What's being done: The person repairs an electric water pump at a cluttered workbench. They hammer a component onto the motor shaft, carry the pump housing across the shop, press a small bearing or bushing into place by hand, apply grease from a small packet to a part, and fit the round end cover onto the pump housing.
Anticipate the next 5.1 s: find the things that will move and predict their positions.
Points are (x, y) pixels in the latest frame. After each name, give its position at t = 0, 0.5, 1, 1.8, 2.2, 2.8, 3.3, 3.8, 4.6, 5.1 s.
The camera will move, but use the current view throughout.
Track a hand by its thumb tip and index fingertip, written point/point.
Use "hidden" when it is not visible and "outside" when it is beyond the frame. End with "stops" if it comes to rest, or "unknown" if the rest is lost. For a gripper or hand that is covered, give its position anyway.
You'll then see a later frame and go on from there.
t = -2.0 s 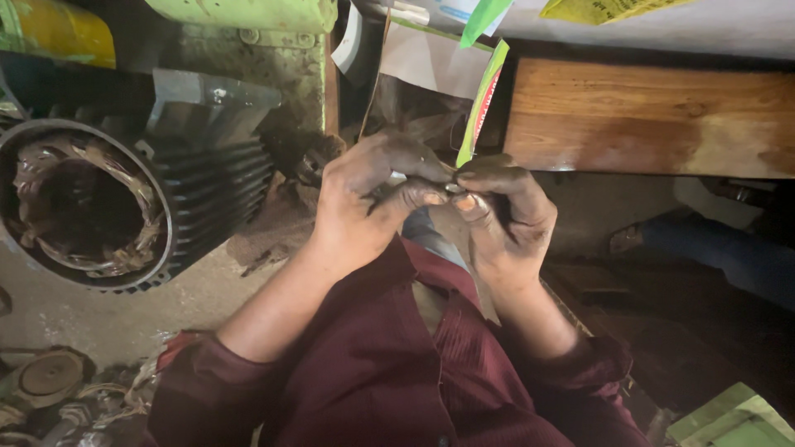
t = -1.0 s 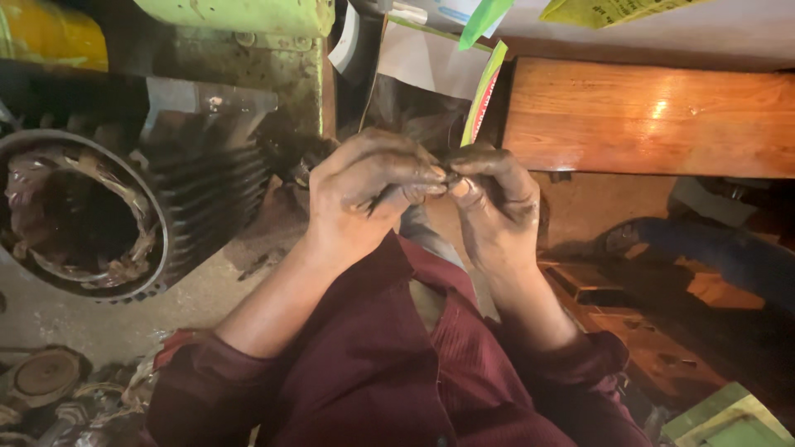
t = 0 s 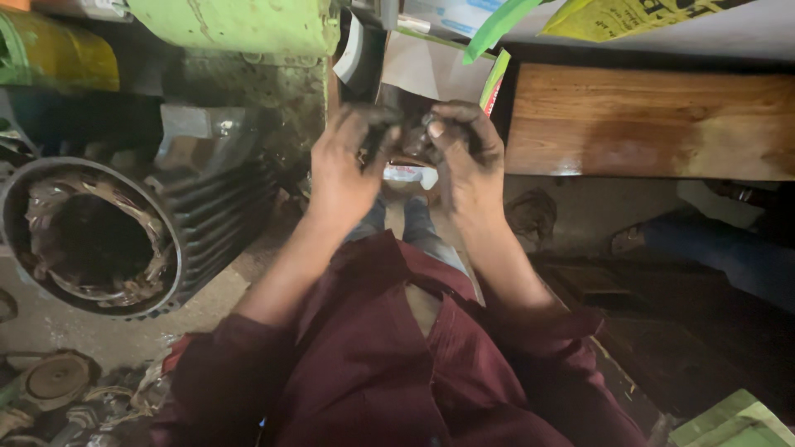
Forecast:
small metal shaft key: (427, 120) (419, 50) (406, 29) (401, 24) (400, 26) (397, 24) stops
left hand: (392, 133)/(390, 119) (364, 117)/(357, 103) stops
right hand: (434, 131)/(440, 112) (423, 61)/(429, 50) (409, 40)/(416, 28) (406, 34)/(412, 24) (406, 36)/(410, 27) (403, 34)/(407, 23) stops

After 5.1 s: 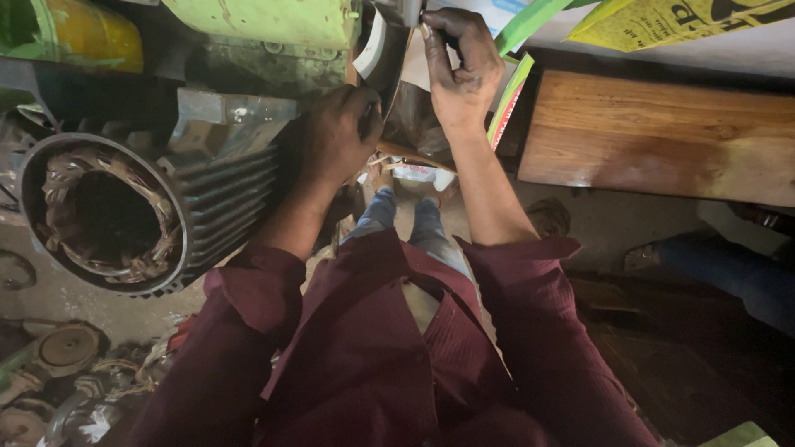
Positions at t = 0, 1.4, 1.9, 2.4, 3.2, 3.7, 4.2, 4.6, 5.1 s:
small metal shaft key: (422, 19) (472, 190) (470, 205) (471, 207) (470, 208) (466, 202) (444, 160) (446, 38) (431, 32)
left hand: (376, 111)/(374, 103) (454, 197)/(453, 175) (454, 206)/(449, 188) (447, 209)/(452, 192) (442, 208)/(453, 194) (448, 204)/(451, 185) (428, 165)/(423, 140) (389, 123)/(378, 112) (383, 122)/(379, 112)
right hand: (428, 30)/(433, 19) (474, 198)/(486, 181) (473, 216)/(485, 202) (470, 214)/(494, 200) (471, 219)/(487, 203) (471, 213)/(483, 199) (453, 171)/(460, 155) (448, 49)/(455, 36) (432, 26)/(443, 10)

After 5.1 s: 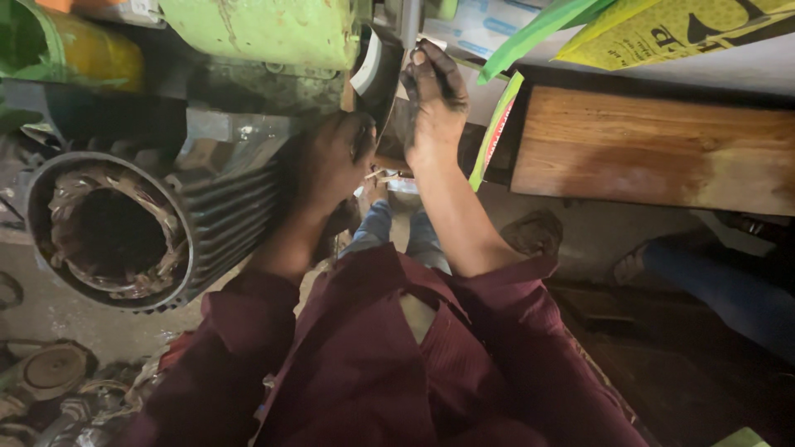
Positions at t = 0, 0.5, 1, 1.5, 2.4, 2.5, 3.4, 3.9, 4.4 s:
small metal shaft key: (416, 47) (415, 48) (414, 47) (431, 76) (434, 66) (432, 66) (420, 47) stops
right hand: (417, 42)/(426, 26) (417, 45)/(426, 28) (417, 48)/(426, 33) (434, 90)/(440, 61) (437, 78)/(440, 64) (436, 78)/(439, 65) (426, 56)/(431, 46) stops

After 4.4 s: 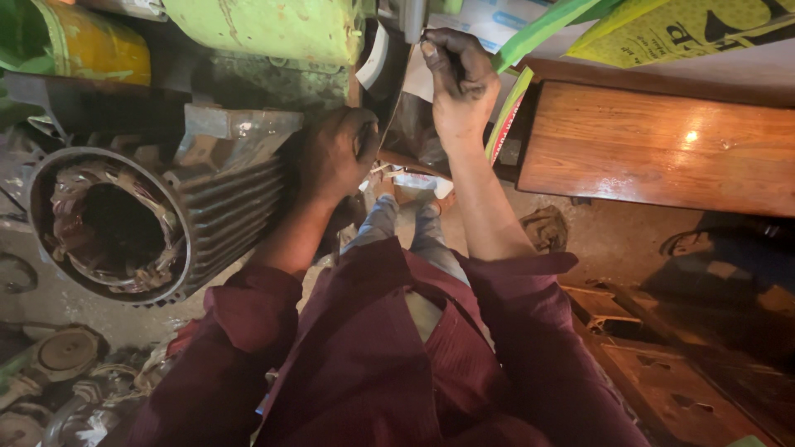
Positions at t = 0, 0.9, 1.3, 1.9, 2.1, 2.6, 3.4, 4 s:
small metal shaft key: (424, 37) (422, 37) (423, 36) (447, 68) (462, 98) (470, 107) (450, 69) (427, 47)
right hand: (429, 47)/(434, 38) (429, 48)/(434, 38) (429, 47)/(434, 39) (458, 81)/(457, 65) (471, 109)/(469, 97) (476, 127)/(471, 96) (452, 81)/(459, 71) (428, 58)/(434, 49)

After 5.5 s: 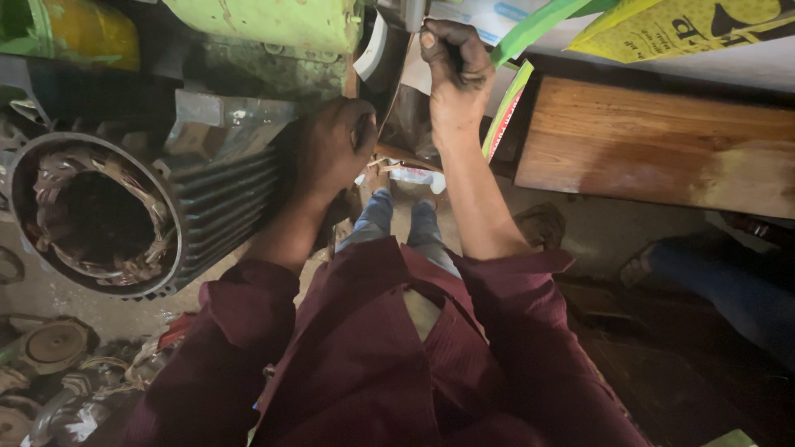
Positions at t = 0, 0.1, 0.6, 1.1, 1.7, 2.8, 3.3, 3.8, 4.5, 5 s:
small metal shaft key: (424, 27) (424, 27) (462, 91) (476, 109) (438, 44) (493, 173) hidden hidden hidden hidden
left hand: (371, 122)/(368, 112) (372, 123)/(368, 111) (373, 120)/(368, 115) (374, 122)/(369, 115) (375, 123)/(370, 115) (409, 133)/(401, 112) unknown
right hand: (427, 40)/(432, 31) (427, 39)/(432, 32) (468, 98)/(467, 83) (488, 121)/(477, 96) (443, 57)/(446, 48) (506, 191)/(503, 168) (574, 321)/(572, 306) (462, 442)/(467, 438) outside outside

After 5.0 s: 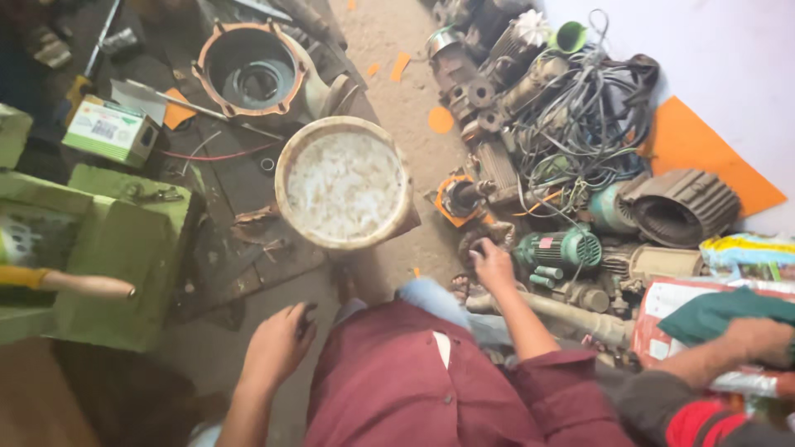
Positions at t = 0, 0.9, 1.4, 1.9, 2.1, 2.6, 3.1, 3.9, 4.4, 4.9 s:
left hand: (314, 326)/(311, 309) (389, 245)/(378, 242) (423, 164)/(414, 171) (393, 118)/(392, 128) (384, 92)/(388, 108) (397, 13)/(394, 35) outside/(428, 4) outside outside outside
right hand: (468, 248)/(474, 239) (522, 95)/(520, 94) outside outside outside outside outside outside outside outside

